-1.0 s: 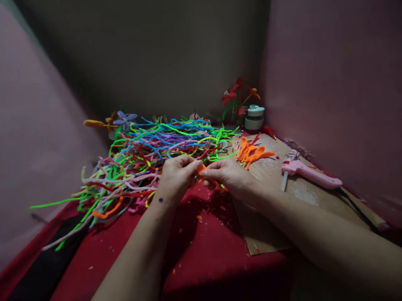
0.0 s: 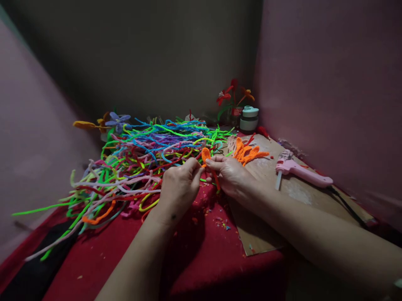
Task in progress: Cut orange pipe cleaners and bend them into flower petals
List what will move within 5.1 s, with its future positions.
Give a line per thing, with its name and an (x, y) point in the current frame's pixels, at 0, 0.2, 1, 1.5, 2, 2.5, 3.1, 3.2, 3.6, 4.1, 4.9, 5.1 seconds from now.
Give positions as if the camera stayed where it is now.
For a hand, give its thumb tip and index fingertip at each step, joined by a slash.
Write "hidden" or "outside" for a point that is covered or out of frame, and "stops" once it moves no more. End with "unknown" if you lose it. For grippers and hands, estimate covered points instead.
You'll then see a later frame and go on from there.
orange pipe cleaner petal: (206, 158) (209, 155) (201, 159) (198, 166) (197, 164) (197, 168) (197, 168) (198, 167) (195, 172) (196, 178) (198, 184) (198, 167)
left hand: (203, 168)/(200, 173) (193, 158)/(193, 164) (194, 159)/(193, 158) (201, 164)/(201, 165) (201, 166)/(199, 172) (199, 169)/(199, 173) (200, 168)/(199, 174) (199, 167)/(200, 173) (198, 164)/(196, 172) (194, 176)/(192, 181) (200, 170)/(195, 179) (196, 161)/(192, 168)
right hand: (202, 159)/(209, 163) (206, 157)/(210, 156) (200, 162)/(201, 166) (202, 168)/(201, 171) (202, 170)/(203, 174) (201, 173)/(201, 173) (201, 175)/(202, 175) (199, 174)/(200, 177) (196, 177)/(199, 186) (197, 186)/(196, 192) (193, 184)/(198, 186) (195, 173)/(200, 176)

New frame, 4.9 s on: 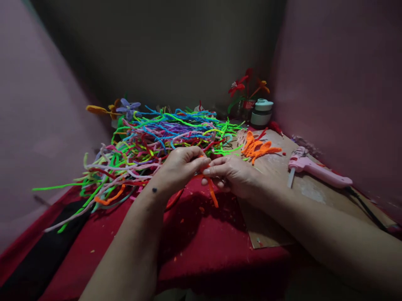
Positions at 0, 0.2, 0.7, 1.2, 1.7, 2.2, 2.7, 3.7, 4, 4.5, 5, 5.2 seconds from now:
orange pipe cleaner petal: (208, 173) (208, 156) (209, 157) (209, 161) (208, 164) (207, 169) (209, 159) (219, 146) (217, 147) (212, 154) (211, 149) (212, 150)
left hand: (211, 159)/(205, 168) (207, 150)/(202, 158) (210, 158)/(207, 164) (213, 157)/(212, 160) (209, 157)/(207, 161) (207, 158)/(206, 165) (209, 152)/(206, 154) (207, 152)/(204, 158) (222, 157)/(215, 160) (215, 157)/(213, 162) (213, 155)/(211, 161) (211, 157)/(211, 161)
right hand: (202, 173)/(207, 175) (205, 162)/(210, 166) (205, 164)/(209, 166) (203, 168)/(210, 171) (204, 170)/(209, 175) (204, 170)/(210, 177) (206, 161)/(214, 168) (216, 147)/(220, 153) (214, 155)/(217, 155) (215, 144)/(215, 155) (216, 145)/(218, 149) (216, 146)/(218, 148)

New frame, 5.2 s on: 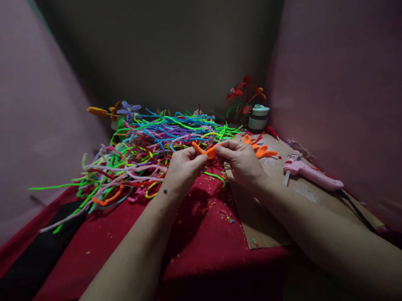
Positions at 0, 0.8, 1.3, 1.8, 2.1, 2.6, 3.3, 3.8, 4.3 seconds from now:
left hand: (209, 159)/(209, 162) (207, 156)/(207, 162) (204, 158)/(203, 163) (208, 155)/(208, 161) (214, 155)/(213, 159) (209, 150)/(207, 154) (201, 150)/(202, 155) (210, 157)/(209, 159) (206, 160)/(209, 160)
right hand: (214, 148)/(216, 150) (216, 147)/(218, 147) (215, 147)/(215, 146) (216, 144)/(214, 147) (214, 147)/(214, 152) (209, 153)/(209, 153) (209, 154)/(211, 159) (207, 167)/(209, 170) (205, 166)/(211, 168)

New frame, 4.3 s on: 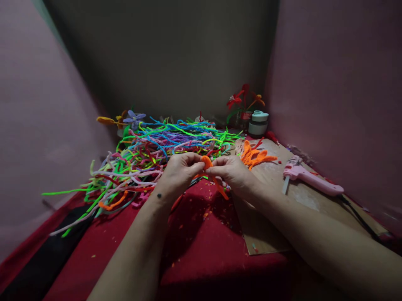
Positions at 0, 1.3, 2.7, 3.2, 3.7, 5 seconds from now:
orange pipe cleaner petal: (207, 164) (204, 170) (203, 173) (206, 171) (211, 161) (212, 158)
left hand: (206, 166)/(209, 166) (207, 164)/(209, 164) (204, 164)/(199, 171) (209, 163)/(208, 167) (210, 171)/(204, 178) (209, 159)/(208, 167)
right hand: (205, 172)/(212, 174) (205, 175)/(210, 181) (199, 179)/(208, 187) (201, 174)/(213, 183) (205, 165)/(216, 175) (211, 161)/(216, 167)

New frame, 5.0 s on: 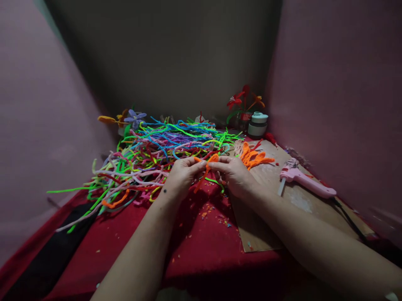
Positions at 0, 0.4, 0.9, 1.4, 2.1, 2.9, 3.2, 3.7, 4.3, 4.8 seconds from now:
left hand: (209, 161)/(207, 168) (215, 168)/(212, 168) (213, 167)/(211, 175) (210, 169)/(210, 174) (210, 168)/(209, 171) (209, 167)/(210, 163) (209, 169)/(211, 166) (208, 170)/(206, 175) (207, 169)/(208, 173) (195, 154)/(201, 156)
right hand: (210, 163)/(214, 169) (211, 166)/(214, 169) (212, 158)/(212, 163) (211, 161)/(209, 165) (210, 156)/(210, 166) (210, 168)/(211, 172) (210, 166)/(212, 171) (209, 169)/(206, 170) (212, 167)/(214, 173) (213, 164)/(212, 164)

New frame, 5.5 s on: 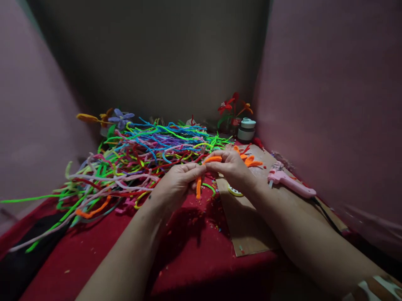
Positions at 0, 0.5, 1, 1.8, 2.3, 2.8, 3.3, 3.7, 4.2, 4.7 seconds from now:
orange pipe cleaner petal: (210, 160) (210, 160) (211, 161) (209, 139) (239, 150) hidden hidden hidden hidden hidden
left hand: (208, 168)/(203, 180) (206, 174)/(204, 182) (200, 170)/(197, 177) (204, 153)/(201, 155) (236, 159)/(234, 160) (237, 159)/(235, 160) (236, 156)/(235, 157) (236, 156)/(234, 157) (238, 152)/(234, 157) (197, 160)/(198, 166)
right hand: (207, 167)/(206, 169) (203, 167)/(206, 171) (204, 163)/(206, 167) (186, 228)/(201, 225) (193, 236)/(195, 231) (194, 231)/(192, 221) (193, 231)/(194, 224) (194, 231)/(192, 225) (191, 231)/(194, 229) (189, 224)/(205, 220)

